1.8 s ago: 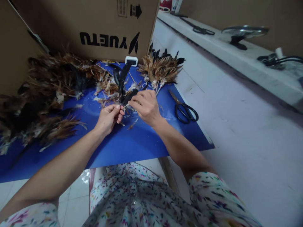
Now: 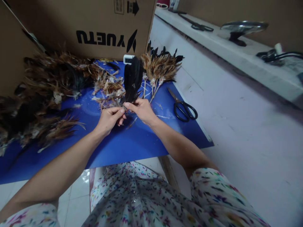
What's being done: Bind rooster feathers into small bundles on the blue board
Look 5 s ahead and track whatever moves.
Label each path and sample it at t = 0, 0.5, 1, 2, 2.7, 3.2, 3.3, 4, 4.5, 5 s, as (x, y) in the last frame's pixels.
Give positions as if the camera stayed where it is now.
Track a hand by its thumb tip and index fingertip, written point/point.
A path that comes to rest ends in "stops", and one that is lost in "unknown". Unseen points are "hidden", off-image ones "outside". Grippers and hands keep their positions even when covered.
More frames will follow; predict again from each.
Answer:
bundle of black feathers: (132, 83) (133, 87) (130, 85) (108, 74) (111, 75) (119, 81) (122, 82) (124, 83) (136, 86) (140, 85)
single black feather: hidden hidden hidden (132, 93) (141, 91) (149, 85) (149, 85) (137, 78) (146, 78) hidden
left hand: (128, 110)/(126, 117) (129, 112)/(129, 112) (129, 112)/(127, 116) (114, 100)/(115, 102) (116, 101)/(115, 104) (121, 105)/(119, 107) (122, 106)/(121, 109) (123, 108)/(122, 111) (128, 111)/(126, 115) (127, 112)/(127, 110)
right hand: (123, 104)/(128, 109) (124, 102)/(130, 106) (123, 106)/(128, 110) (126, 105)/(123, 104) (131, 97)/(125, 99) (129, 99)/(125, 103) (128, 99)/(125, 104) (124, 99)/(127, 104) (121, 103)/(128, 109) (126, 98)/(129, 107)

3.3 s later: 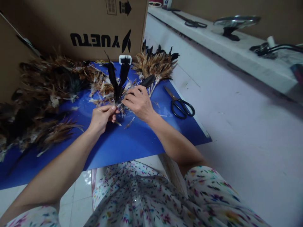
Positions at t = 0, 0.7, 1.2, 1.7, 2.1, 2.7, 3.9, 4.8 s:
bundle of black feathers: (117, 83) (119, 84) (131, 86) (135, 85) (132, 84) (111, 79) (100, 76) (104, 78)
single black feather: (144, 84) (132, 78) (141, 78) hidden hidden hidden hidden hidden
left hand: (118, 107)/(117, 109) (120, 108)/(118, 111) (125, 112)/(123, 116) (123, 112)/(124, 111) (124, 112)/(124, 115) (115, 105)/(115, 109) (110, 100)/(110, 103) (113, 102)/(112, 105)
right hand: (124, 99)/(122, 104) (120, 100)/(123, 104) (117, 103)/(124, 109) (121, 99)/(125, 107) (118, 104)/(125, 111) (125, 100)/(123, 101) (121, 106)/(123, 107) (124, 104)/(121, 99)

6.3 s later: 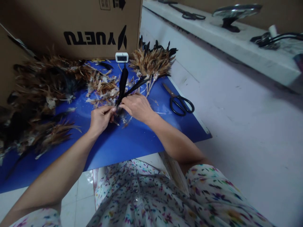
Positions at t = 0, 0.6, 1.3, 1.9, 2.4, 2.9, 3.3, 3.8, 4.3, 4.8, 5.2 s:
bundle of black feathers: (122, 87) (120, 83) (131, 86) (126, 85) (126, 86) (116, 81) (111, 79) (115, 82) (112, 82) (111, 82) (104, 80)
thin red binding string: hidden hidden hidden hidden (147, 106) (147, 106) (147, 110) (131, 113) (118, 110) (120, 109) (118, 108)
left hand: (116, 109)/(116, 113) (121, 109)/(118, 115) (123, 114)/(122, 115) (123, 114)/(122, 118) (125, 115)/(124, 118) (119, 112)/(118, 114) (116, 109)/(115, 112) (123, 112)/(121, 117) (120, 111)/(120, 115) (120, 109)/(119, 113) (115, 106)/(116, 109)
right hand: (120, 105)/(123, 104) (113, 104)/(119, 109) (114, 100)/(122, 109) (112, 106)/(123, 113) (113, 107)/(124, 115) (134, 93)/(137, 97) (146, 105)/(148, 107) (131, 107)/(135, 108) (119, 106)/(125, 107) (124, 100)/(129, 103) (123, 101)/(129, 103)

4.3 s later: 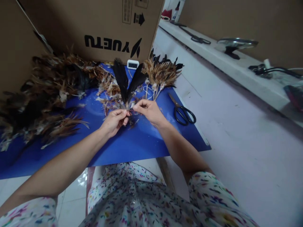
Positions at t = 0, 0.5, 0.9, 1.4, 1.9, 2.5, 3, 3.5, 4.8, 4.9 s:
bundle of black feathers: (127, 85) (126, 85) (120, 83) (121, 82) (124, 82) (126, 81) (143, 93) (140, 93) (141, 88) (143, 88)
thin red binding string: (130, 111) (132, 111) (130, 109) (130, 112) (132, 110) (133, 112) (134, 116) (133, 114) (125, 110) (125, 110)
left hand: (131, 112)/(129, 116) (130, 111)/(128, 115) (125, 107)/(125, 111) (126, 107)/(126, 111) (128, 109)/(127, 112) (128, 109)/(126, 114) (134, 116)/(131, 121) (129, 114)/(128, 121) (124, 110)/(124, 115) (123, 110)/(123, 116)
right hand: (131, 107)/(135, 110) (137, 102)/(139, 106) (136, 103)/(139, 106) (132, 114)/(134, 111) (135, 113)/(137, 113) (136, 110)/(138, 112) (134, 116)/(136, 117) (135, 114)/(136, 116) (126, 111)/(127, 112) (125, 110)/(126, 112)

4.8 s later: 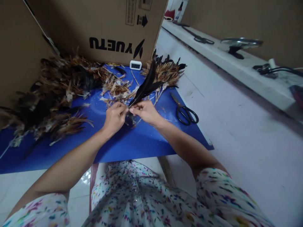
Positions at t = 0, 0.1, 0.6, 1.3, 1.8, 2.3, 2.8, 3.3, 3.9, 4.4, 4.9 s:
bundle of black feathers: (145, 88) (147, 88) (142, 93) (141, 94) (141, 98) (137, 102) (137, 105) (139, 104) (137, 105) (136, 103) (130, 101)
thin red binding string: (129, 110) (129, 110) (132, 111) (132, 111) (133, 112) (134, 113) stops
left hand: (127, 109)/(128, 114) (127, 109)/(127, 115) (132, 113)/(130, 115) (129, 111)/(130, 113) (133, 110)/(129, 113) (134, 113)/(131, 114) (134, 112)/(130, 112) (136, 112)/(130, 113) (137, 115)/(128, 110) (139, 117)/(132, 115) (139, 118)/(132, 115)
right hand: (129, 110)/(130, 112) (129, 110)/(129, 112) (129, 109)/(133, 113) (131, 112)/(136, 114) (130, 112)/(138, 114) (130, 114)/(138, 116) (133, 115)/(138, 116) (135, 114)/(137, 115) (135, 114)/(134, 116) (138, 112)/(136, 115) (135, 112)/(133, 115)

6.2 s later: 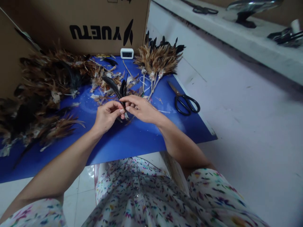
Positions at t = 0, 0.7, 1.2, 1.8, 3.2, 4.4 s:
bundle of black feathers: (119, 93) (122, 94) (121, 98) (120, 96) (123, 89) (126, 87)
left hand: (127, 110)/(122, 110) (129, 112)/(122, 111) (129, 111)/(122, 111) (126, 111)/(119, 110) (120, 108)/(118, 106) (121, 107)/(119, 106)
right hand: (127, 108)/(119, 104) (126, 109)/(127, 111) (126, 110)/(126, 113) (125, 112)/(124, 115) (122, 108)/(122, 105) (121, 105)/(119, 104)

